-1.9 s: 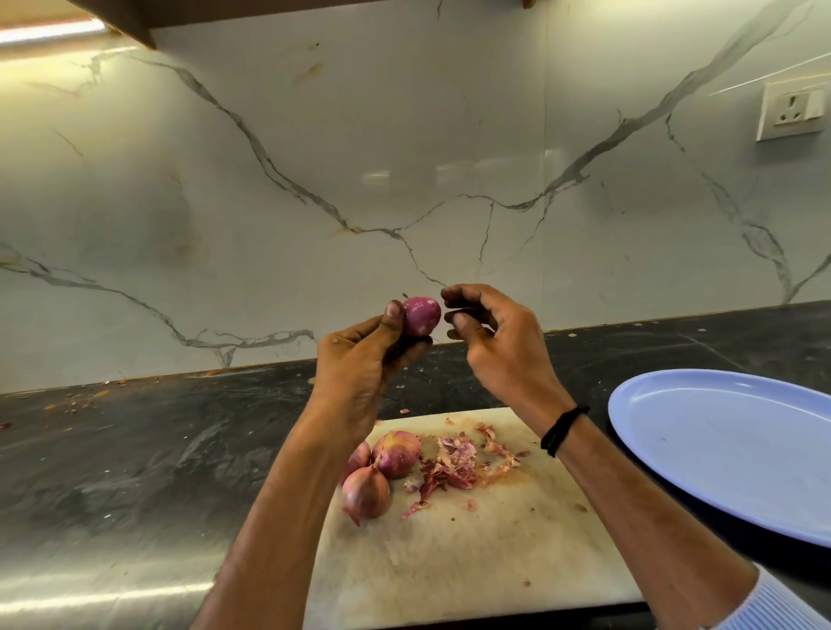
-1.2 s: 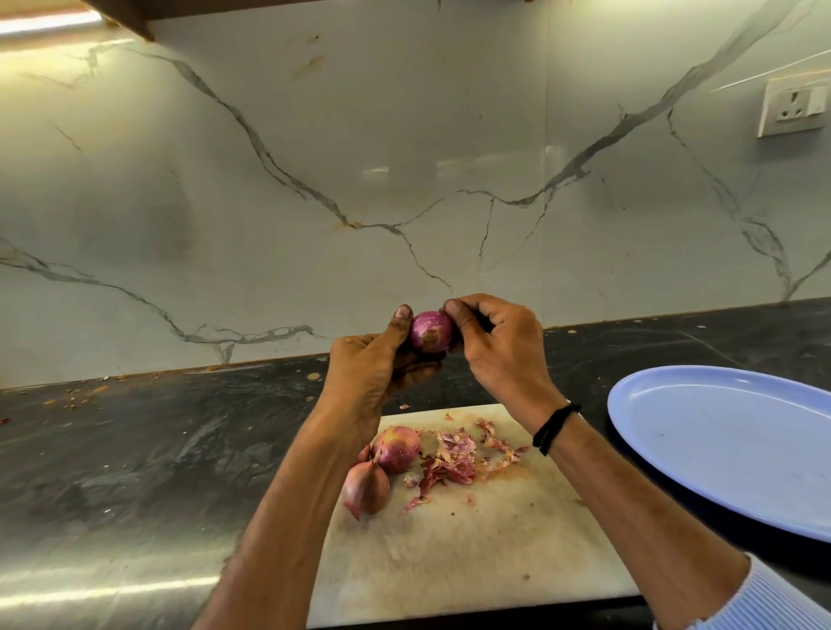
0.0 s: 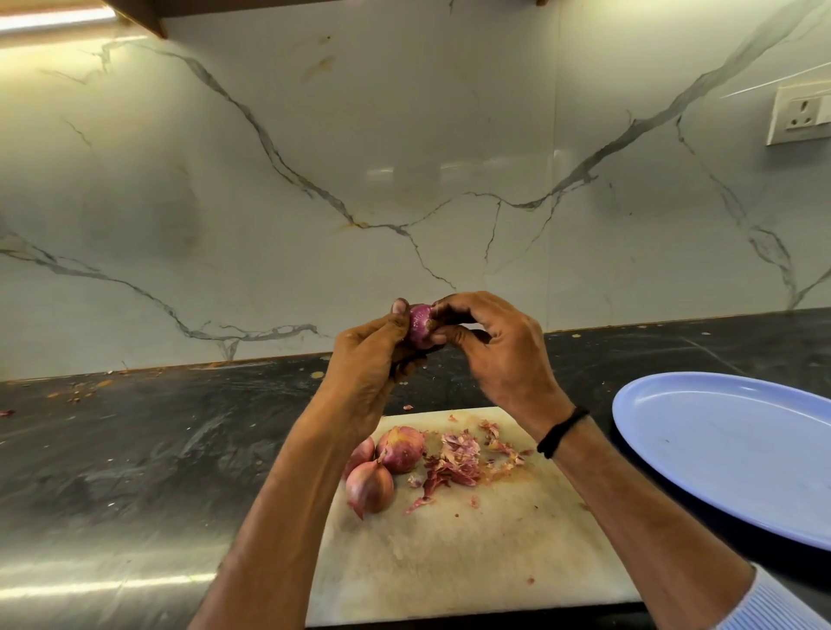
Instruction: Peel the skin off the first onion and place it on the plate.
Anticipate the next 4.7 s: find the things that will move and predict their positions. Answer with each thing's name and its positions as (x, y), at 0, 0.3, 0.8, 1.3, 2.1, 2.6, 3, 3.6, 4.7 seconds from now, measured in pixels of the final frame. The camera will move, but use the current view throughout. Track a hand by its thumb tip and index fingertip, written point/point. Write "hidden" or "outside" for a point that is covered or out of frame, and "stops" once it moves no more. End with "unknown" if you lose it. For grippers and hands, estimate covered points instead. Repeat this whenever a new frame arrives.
left hand: (403, 304)/(426, 318) (408, 311)/(427, 322) (409, 307)/(430, 317) (396, 299)/(417, 310) (411, 304)/(429, 309) (406, 309)/(417, 301) (397, 299)/(418, 305) (401, 301)/(422, 304) (404, 299)/(424, 310)
right hand: (439, 331)/(440, 307) (443, 324)/(441, 310) (455, 333)/(448, 320) (471, 310)/(460, 283) (458, 308)/(460, 294) (443, 337)/(426, 322) (429, 332)/(444, 293) (438, 335)/(441, 314) (478, 312)/(463, 308)

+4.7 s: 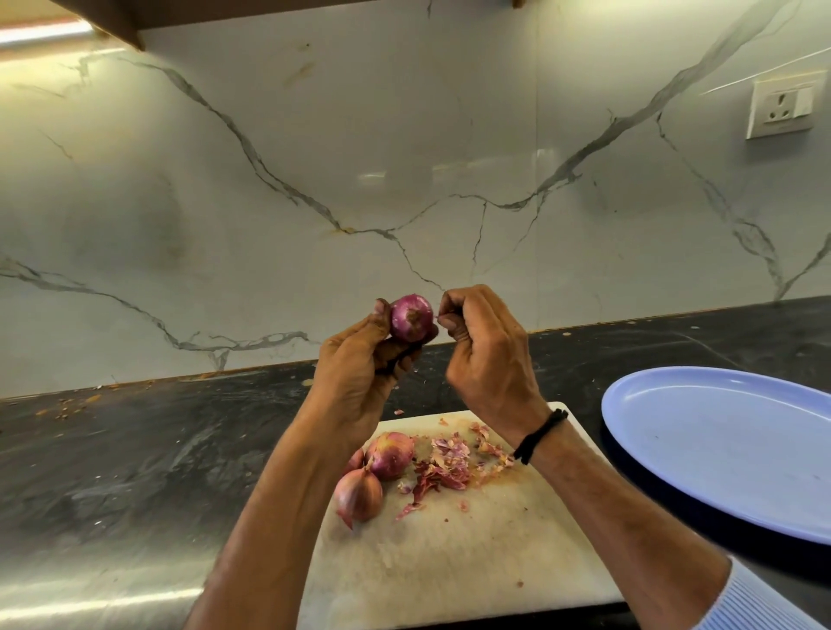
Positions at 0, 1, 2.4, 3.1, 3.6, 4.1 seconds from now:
left hand: (387, 304)/(407, 314) (420, 328)/(412, 299) (400, 310)/(411, 328) (388, 314)/(411, 322) (386, 320)/(401, 295) (391, 314)/(401, 290)
right hand: (461, 315)/(446, 312) (453, 342)/(444, 331) (443, 321)/(438, 312) (426, 323)/(430, 298) (412, 327)/(425, 289) (420, 327)/(429, 298)

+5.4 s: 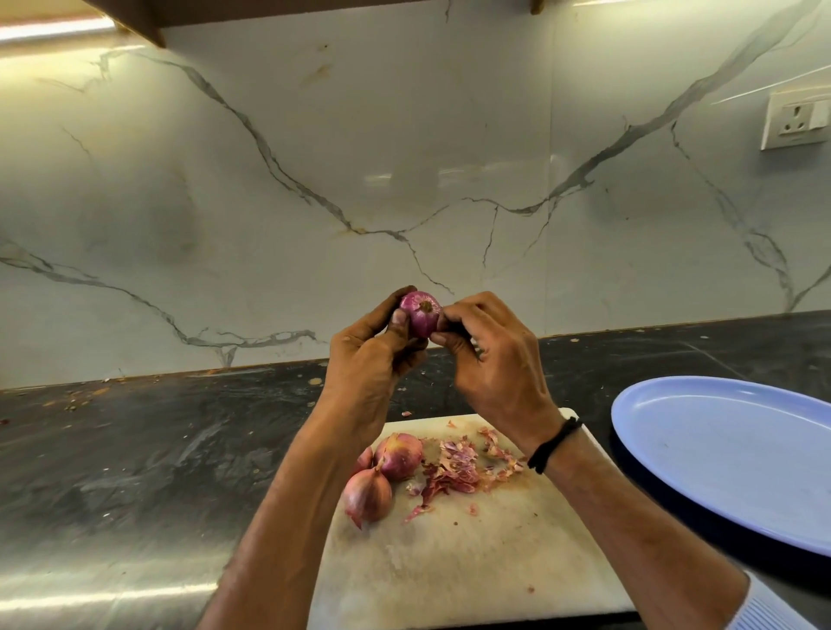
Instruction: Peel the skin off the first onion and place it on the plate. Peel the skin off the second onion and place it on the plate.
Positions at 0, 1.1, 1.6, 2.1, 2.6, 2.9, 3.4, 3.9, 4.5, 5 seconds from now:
small peeled purple onion: (421, 314) (440, 335) (427, 333) (441, 337) (594, 383) (678, 438) stops
pinkish-red onion with papery skin: (400, 456) (400, 456) (400, 456) (400, 456) (400, 456) (400, 456) (400, 456) (400, 456) (436, 361) (436, 348)
left hand: (406, 314)/(415, 293) (434, 333)/(436, 300) (407, 315)/(423, 334) (359, 304)/(405, 332) (420, 345)/(420, 406) (410, 342)/(415, 406) (360, 333)/(398, 354) (329, 333)/(376, 357) (396, 306)/(411, 325) (421, 310)/(435, 331)
right hand: (443, 332)/(444, 319) (455, 324)/(450, 318) (433, 347)/(429, 313) (454, 336)/(441, 326) (578, 382)/(581, 367) (671, 435)/(670, 422) (620, 360)/(616, 363) (402, 480)/(394, 420) (422, 379)/(449, 344) (422, 372)/(446, 333)

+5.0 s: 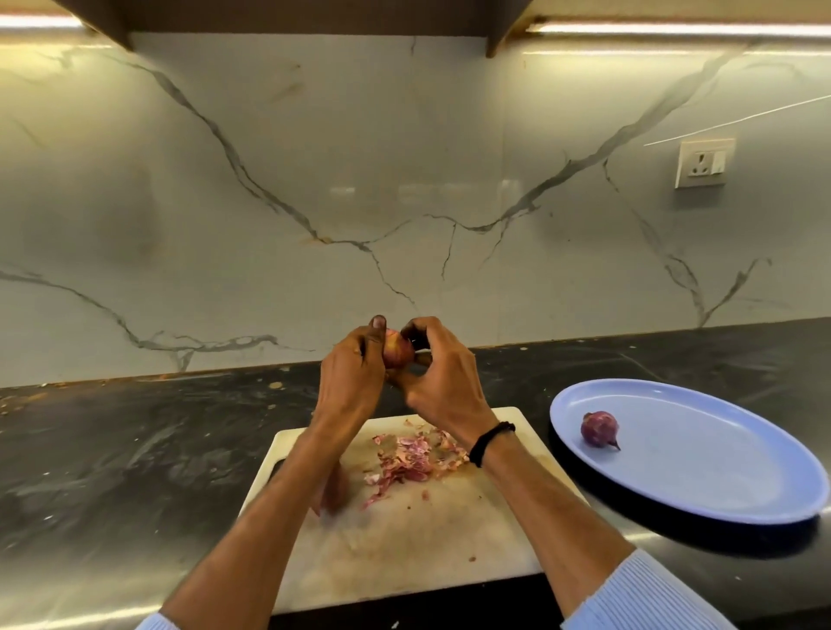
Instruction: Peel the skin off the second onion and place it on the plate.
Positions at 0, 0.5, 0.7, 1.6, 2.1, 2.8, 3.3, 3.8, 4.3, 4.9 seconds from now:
pinkish-red onion with papery skin: (395, 349) (386, 347) (393, 346) (398, 342) (384, 353) (373, 354) (373, 352) (366, 364) (361, 365) (359, 341)
left hand: (382, 315)/(395, 335) (370, 320)/(383, 336) (373, 327)/(387, 324) (394, 338)/(396, 317) (374, 324)/(378, 345) (356, 321)/(364, 341) (355, 309)/(376, 356) (353, 329)/(358, 370) (339, 343)/(362, 355) (331, 310)/(367, 331)
right hand: (382, 372)/(404, 337) (378, 373)/(401, 345) (391, 346)/(404, 321) (419, 338)/(415, 330) (412, 354)/(399, 350) (384, 349)/(382, 332) (384, 346)/(387, 343) (381, 360)/(374, 358) (396, 337)/(388, 340) (373, 358)/(385, 327)

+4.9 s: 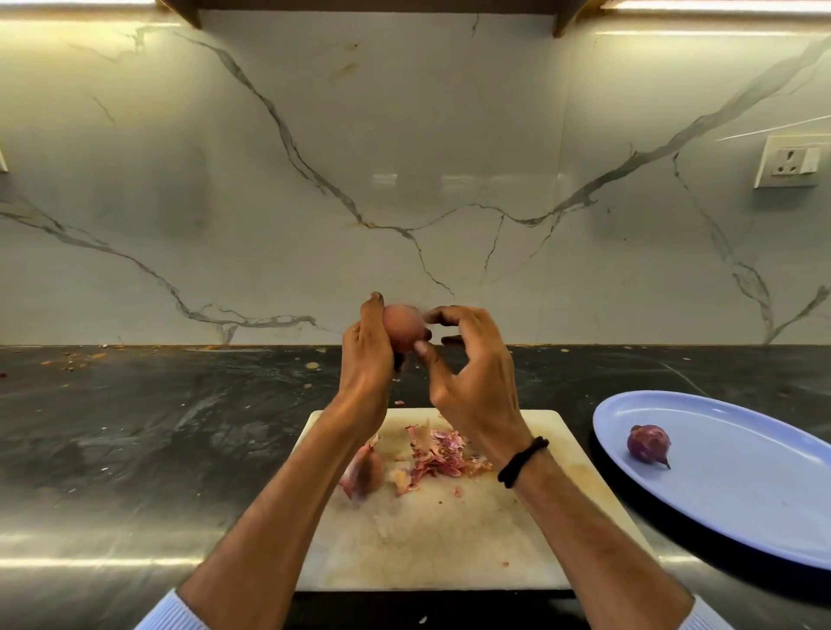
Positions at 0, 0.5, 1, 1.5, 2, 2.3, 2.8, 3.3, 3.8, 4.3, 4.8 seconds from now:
pinkish-red onion with papery skin: (403, 327) (411, 329) (414, 330) (431, 319) (418, 310) (426, 314) (431, 319) stops
left hand: (376, 293)/(410, 318) (396, 289)/(421, 317) (407, 290)/(414, 318) (411, 305)/(431, 303) (411, 323)/(409, 285) (416, 342)/(414, 283) (421, 347)/(423, 290) (426, 343)/(427, 290) (424, 339)/(425, 288) (431, 332)/(423, 287) (439, 335)/(426, 291)
right hand: (416, 345)/(429, 314) (426, 346)/(432, 322) (425, 355)/(424, 339) (452, 336)/(459, 323) (467, 334)/(485, 301) (425, 350)/(455, 301) (426, 345)/(450, 311) (426, 344)/(447, 311) (428, 343)/(453, 320) (432, 345)/(445, 324) (435, 344)/(448, 311)

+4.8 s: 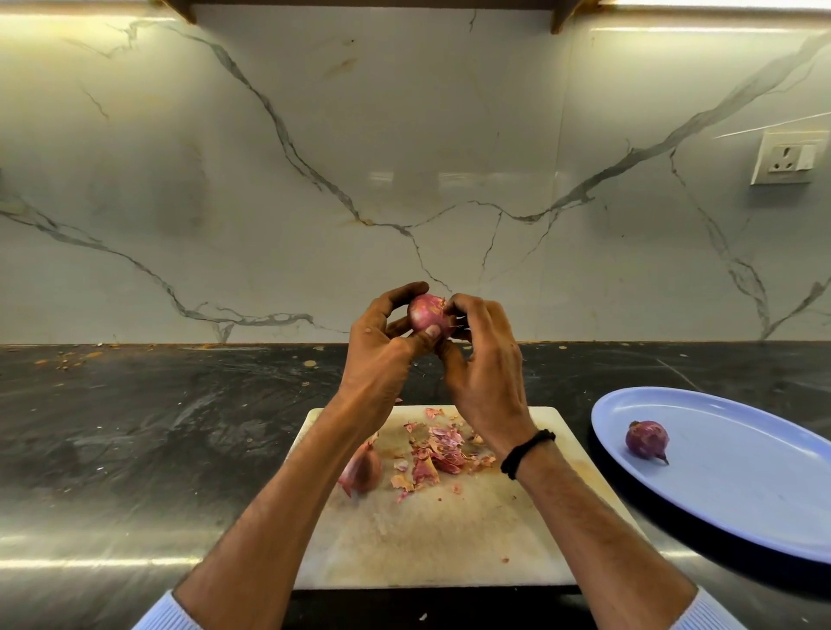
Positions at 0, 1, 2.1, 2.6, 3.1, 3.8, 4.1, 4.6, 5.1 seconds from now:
pinkish-red onion with papery skin: (431, 317) (429, 313) (421, 311) (426, 314) (427, 317) (435, 321) (429, 318) (408, 306) (419, 311)
left hand: (438, 332)/(424, 287) (425, 328)/(426, 285) (417, 322)/(415, 286) (415, 318)/(416, 293) (424, 328)/(421, 290) (441, 328)/(429, 292) (436, 324)/(419, 290) (415, 301)/(406, 290) (425, 312)/(408, 284)
right hand: (434, 341)/(447, 308) (431, 339)/(449, 323) (439, 328)/(455, 317) (459, 324)/(460, 321) (465, 320)/(463, 297) (464, 324)/(465, 316) (459, 327)/(460, 319) (456, 335)/(452, 329) (455, 321)/(460, 312)

